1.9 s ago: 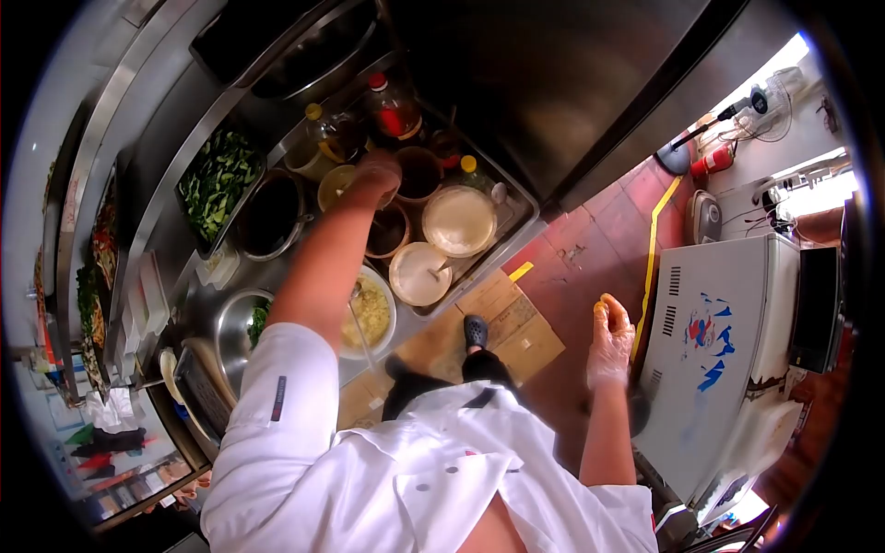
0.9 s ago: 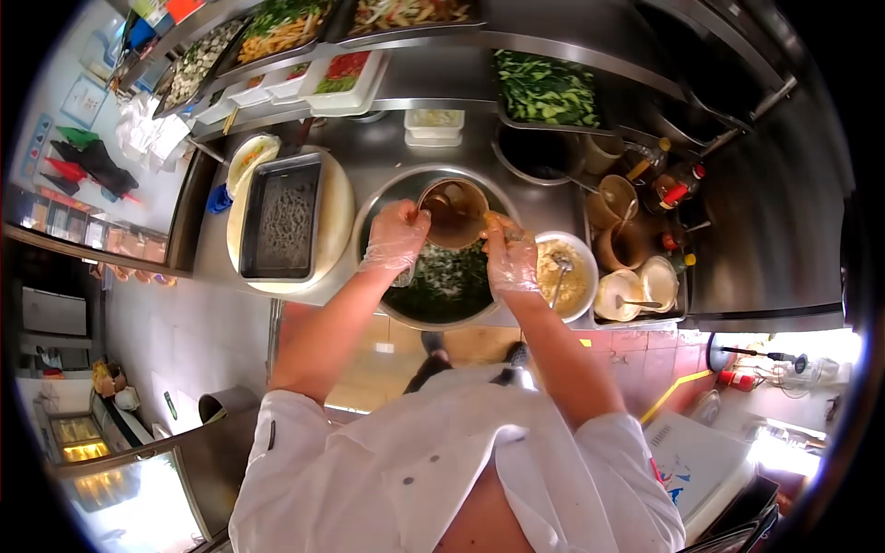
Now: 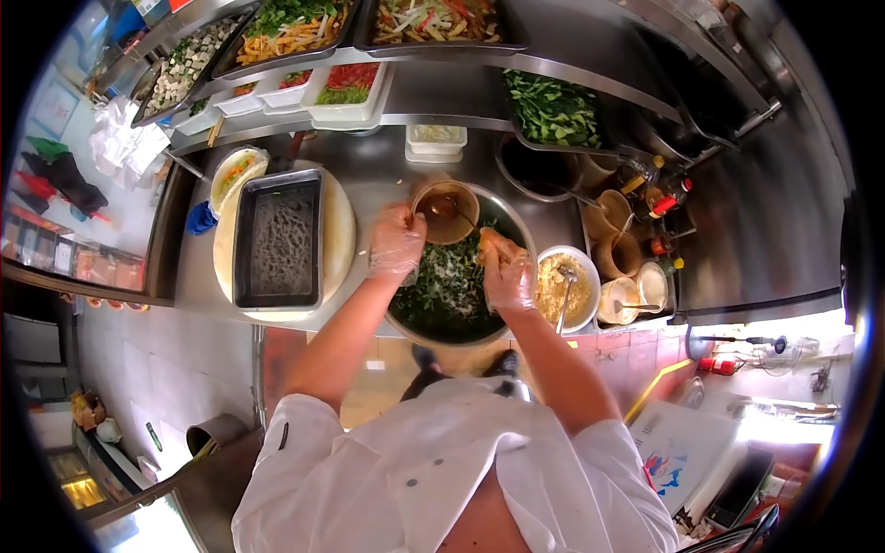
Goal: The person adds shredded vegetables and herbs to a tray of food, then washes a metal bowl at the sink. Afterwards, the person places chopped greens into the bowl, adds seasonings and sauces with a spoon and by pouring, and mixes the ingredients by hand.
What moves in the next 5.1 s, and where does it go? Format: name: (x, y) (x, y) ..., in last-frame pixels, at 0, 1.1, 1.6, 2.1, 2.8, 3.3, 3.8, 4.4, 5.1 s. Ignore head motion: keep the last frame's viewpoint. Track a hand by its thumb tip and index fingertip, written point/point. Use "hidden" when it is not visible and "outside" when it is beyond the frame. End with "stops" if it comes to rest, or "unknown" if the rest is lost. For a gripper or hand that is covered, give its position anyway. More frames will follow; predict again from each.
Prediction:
brown sauce cup: (445, 210) (428, 208) (441, 217) (609, 227) (650, 239) stops
small metal sauce ladle: (462, 217) (477, 227) (453, 229) (611, 236) (673, 236) stops
chopped leafy greens: (447, 283) (447, 283) (447, 283) (447, 283) (447, 283) (447, 283) (452, 273) (451, 265) (445, 259)
left hand: (417, 216)/(409, 225) (403, 220)/(397, 227) (415, 227)/(408, 233) (596, 229)/(585, 226) (640, 239)/(635, 234) (604, 279)/(595, 260) (415, 264)/(412, 274) (430, 255)/(429, 249) (443, 250)/(428, 254)
right hand: (489, 246)/(489, 234) (521, 242)/(513, 243) (486, 238)/(487, 232) (644, 336)/(636, 331) (667, 420)/(663, 417) (662, 327)/(652, 319) (489, 227)/(500, 233) (487, 256)/(483, 252) (472, 231)/(480, 239)

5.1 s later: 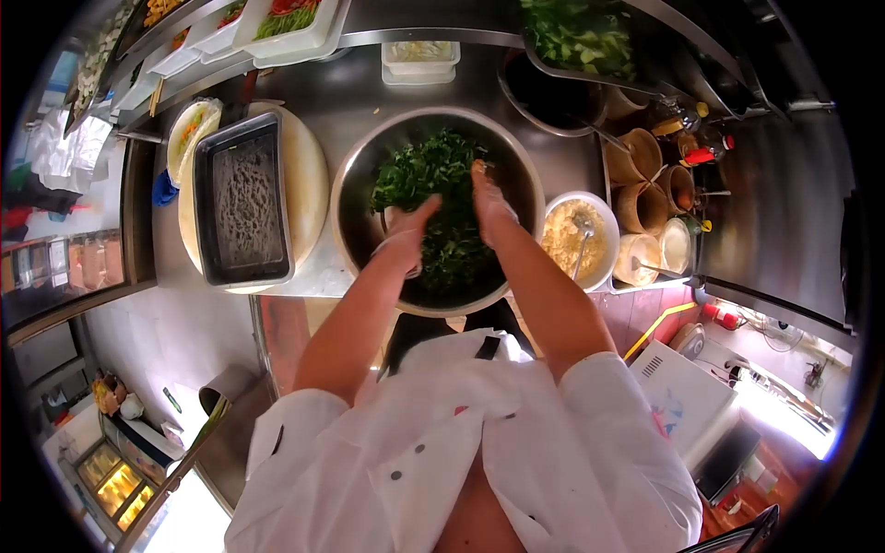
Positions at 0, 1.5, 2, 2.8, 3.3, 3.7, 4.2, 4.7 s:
chopped leafy greens: (437, 200) (435, 197) (438, 205) (446, 211) (463, 202) (459, 190) (460, 199) (439, 182)
left hand: (430, 203)/(415, 202) (436, 198)/(425, 200) (422, 190)/(395, 177) (437, 136)/(409, 147) (424, 137)/(420, 146) (419, 181)/(396, 169) (417, 185)/(408, 187) (436, 203)/(427, 202)
right hand: (468, 174)/(479, 178) (445, 178)/(459, 184) (469, 155)/(488, 160) (448, 125)/(456, 142) (477, 118)/(466, 125) (466, 144)/(485, 147) (465, 156)/(479, 172) (450, 196)/(452, 202)

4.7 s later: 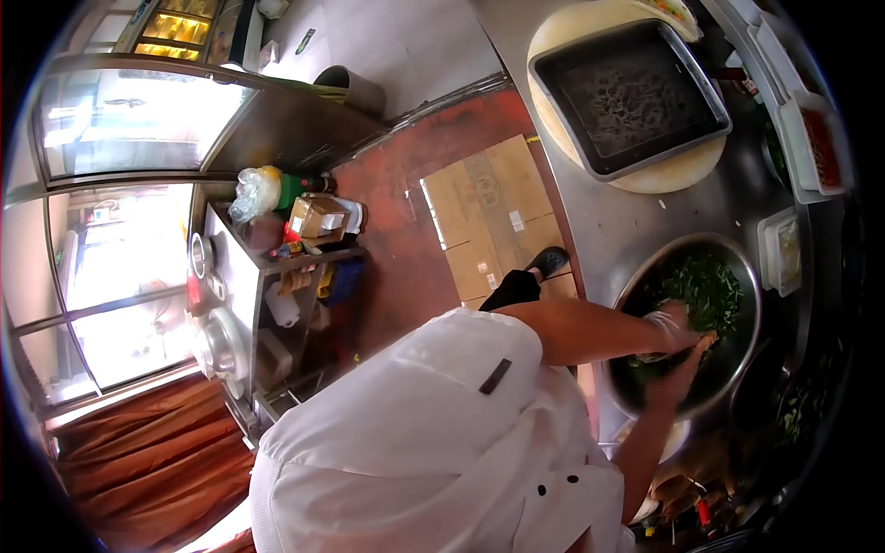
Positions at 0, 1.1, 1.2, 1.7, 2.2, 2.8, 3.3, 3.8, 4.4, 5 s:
chopped leafy greens: (694, 307) (691, 320) (696, 304) (700, 333) (707, 336) (701, 317) (697, 335) (694, 339) (683, 337) (697, 338)
left hand: (708, 341)/(697, 319) (701, 312)/(675, 269) (715, 334)/(689, 304) (728, 332)/(717, 303) (699, 308)/(680, 286) (706, 304)/(692, 292) (735, 332)/(724, 290) (748, 326)/(740, 295) (745, 320)/(735, 307) (716, 344)/(702, 307)
right hand: (705, 342)/(687, 331) (733, 364)/(714, 345) (730, 342)/(706, 321) (734, 354)/(700, 351) (721, 357)/(715, 356) (696, 332)/(703, 325) (746, 334)/(713, 330) (754, 341)/(729, 332) (758, 326)/(731, 321) (730, 346)/(708, 355)

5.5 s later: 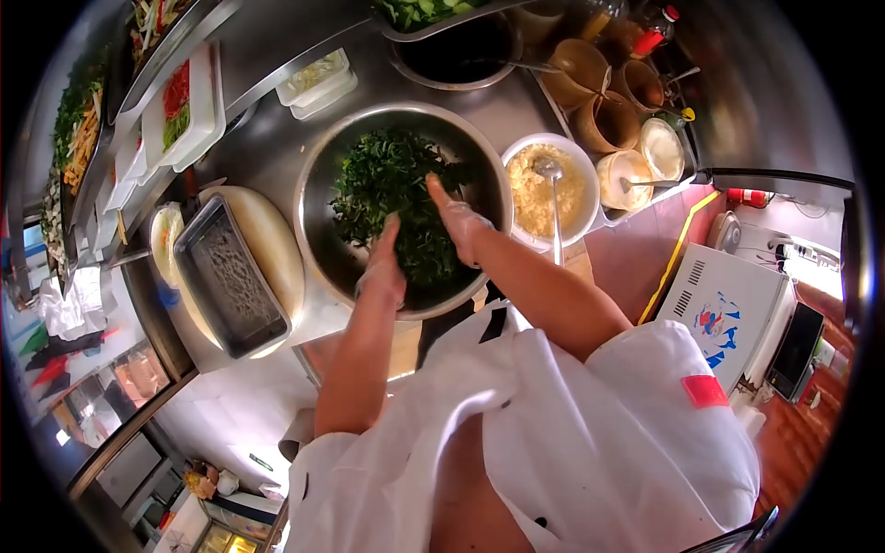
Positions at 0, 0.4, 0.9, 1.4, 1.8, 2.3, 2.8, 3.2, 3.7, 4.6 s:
chopped leafy greens: (398, 198) (386, 210) (395, 201) (399, 206) (392, 197) (384, 212) (381, 193) (391, 204) (387, 198) (385, 191)
left hand: (395, 222)/(394, 224) (349, 241)/(367, 245) (348, 193)/(337, 199) (376, 146)/(347, 154) (384, 201)/(359, 221) (354, 239)/(368, 244) (380, 187)/(360, 190) (357, 171)/(337, 180) (357, 159)/(335, 165) (385, 167)/(378, 178)
right hand: (422, 192)/(443, 199) (375, 194)/(398, 161) (402, 131)/(416, 142) (382, 116)/(407, 137) (432, 176)/(441, 193) (362, 159)/(372, 147) (396, 191)/(405, 161) (373, 137)/(394, 139) (373, 121)/(413, 127) (378, 163)/(420, 160)

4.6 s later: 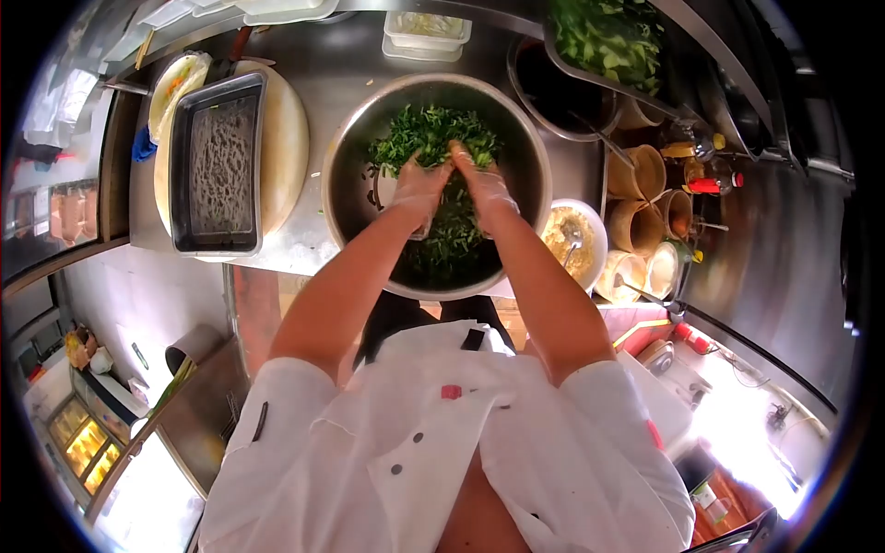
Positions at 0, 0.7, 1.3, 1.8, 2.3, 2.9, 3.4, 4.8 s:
chopped leafy greens: (437, 173) (440, 164) (448, 166) (442, 181) (444, 189) (440, 172) (403, 171) (441, 188)
left hand: (459, 154)/(433, 155) (456, 172)/(420, 168) (437, 192)/(434, 205) (430, 163)/(391, 162) (459, 138)/(414, 129) (423, 191)/(394, 176) (385, 172)/(397, 182) (417, 127)/(402, 133)
right hand: (456, 146)/(479, 164) (456, 173)/(465, 185) (447, 190)/(448, 217) (502, 144)/(496, 162) (481, 132)/(481, 157) (446, 227)/(431, 196) (436, 135)/(429, 136) (460, 96)/(467, 104)

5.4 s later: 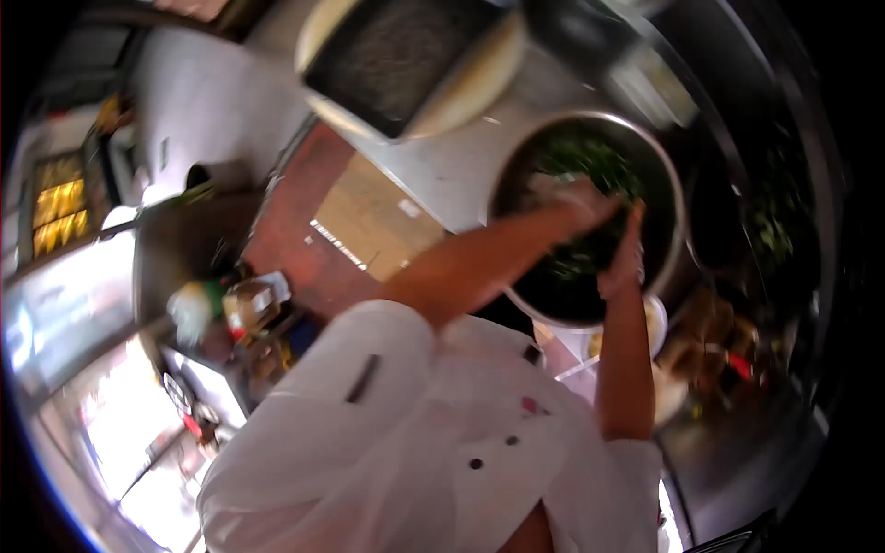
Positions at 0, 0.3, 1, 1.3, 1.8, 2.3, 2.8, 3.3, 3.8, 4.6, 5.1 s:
chopped leafy greens: (584, 194) (593, 197) (589, 195) (620, 208) (598, 217) (613, 221) (604, 232) (610, 236) (604, 225) (611, 221) (612, 238)
left hand: (624, 198)/(589, 204) (594, 212)/(559, 208) (579, 198)/(559, 190) (615, 194)/(604, 182) (625, 187)/(603, 154) (644, 169)/(612, 145) (606, 191)/(603, 156) (642, 191)/(596, 155) (580, 224)/(572, 221) (578, 232)/(578, 237) (624, 206)/(579, 175)
right hand: (649, 215)/(621, 203) (613, 245)/(584, 240) (614, 198)/(609, 204) (643, 213)/(627, 212) (654, 185)/(638, 196) (679, 194)/(665, 186) (684, 211)/(657, 226) (663, 222)/(637, 228) (619, 237)/(600, 245) (620, 250)/(592, 241) (667, 244)/(629, 253)

